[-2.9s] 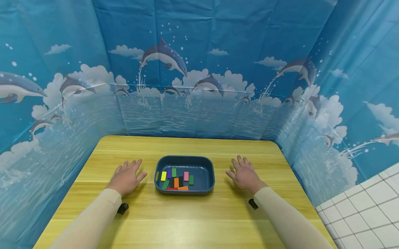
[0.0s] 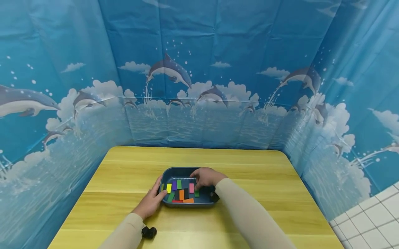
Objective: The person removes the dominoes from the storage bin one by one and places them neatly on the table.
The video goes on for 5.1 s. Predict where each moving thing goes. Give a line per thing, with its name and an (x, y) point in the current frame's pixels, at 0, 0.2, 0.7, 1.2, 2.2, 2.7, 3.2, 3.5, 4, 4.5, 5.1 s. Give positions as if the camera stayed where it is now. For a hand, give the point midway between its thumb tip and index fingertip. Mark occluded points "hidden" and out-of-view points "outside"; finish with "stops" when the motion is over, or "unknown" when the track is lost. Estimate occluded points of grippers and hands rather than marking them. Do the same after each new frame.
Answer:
pink domino: (191, 188) (191, 188) (191, 189) (192, 188) (220, 164) (226, 176) stops
right hand: (198, 184) (198, 186) (197, 190) (197, 190) (224, 165) (231, 178) (231, 178) (231, 178) (232, 173) (211, 167) (203, 184)

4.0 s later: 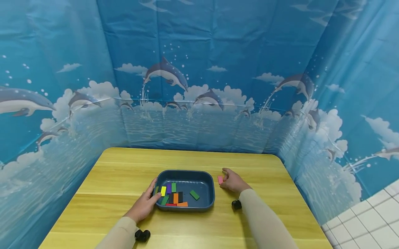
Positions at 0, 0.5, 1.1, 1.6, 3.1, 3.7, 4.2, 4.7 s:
dark green domino: (195, 195) (195, 195) (195, 195) (195, 196) (189, 190) (190, 174) (223, 167) (226, 178)
right hand: (227, 176) (206, 169) (198, 187) (198, 191) (195, 191) (197, 175) (229, 168) (233, 179)

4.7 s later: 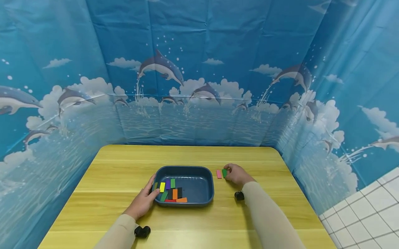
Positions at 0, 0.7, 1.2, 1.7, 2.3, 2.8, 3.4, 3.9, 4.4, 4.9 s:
right hand: (231, 173) (231, 175) (231, 175) (229, 163) (190, 164) (180, 176) (179, 185) stops

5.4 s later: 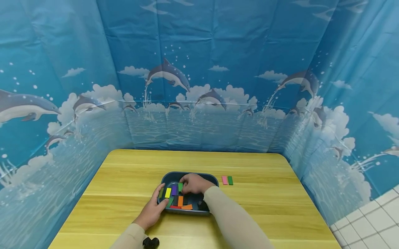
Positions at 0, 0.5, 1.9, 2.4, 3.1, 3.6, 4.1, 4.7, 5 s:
light green domino: (181, 187) (209, 163) (237, 179) stops
right hand: (187, 187) (215, 163) (243, 179) (243, 180) (243, 179) (226, 166) (197, 188) (195, 195) (194, 194)

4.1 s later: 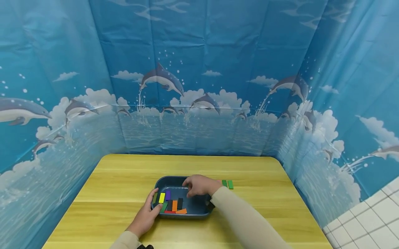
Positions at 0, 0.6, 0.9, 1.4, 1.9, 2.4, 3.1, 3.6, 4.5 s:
black domino: (180, 203) (180, 203) (180, 203) (180, 203) (181, 197) (182, 196) (182, 195) (182, 194) (236, 175)
right hand: (191, 191) (189, 199) (188, 198) (187, 199) (185, 200) (187, 198) (188, 197) (189, 194) (242, 176)

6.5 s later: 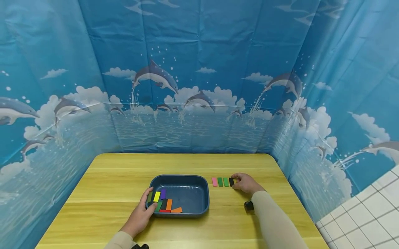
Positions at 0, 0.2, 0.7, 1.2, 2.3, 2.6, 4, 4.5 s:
orange domino: (169, 205) (169, 205) (169, 205) (169, 205) (170, 202) (171, 200) (180, 180) (227, 168)
right hand: (238, 182) (238, 182) (224, 170) (181, 183) (175, 201) (177, 201) (186, 182) (231, 169)

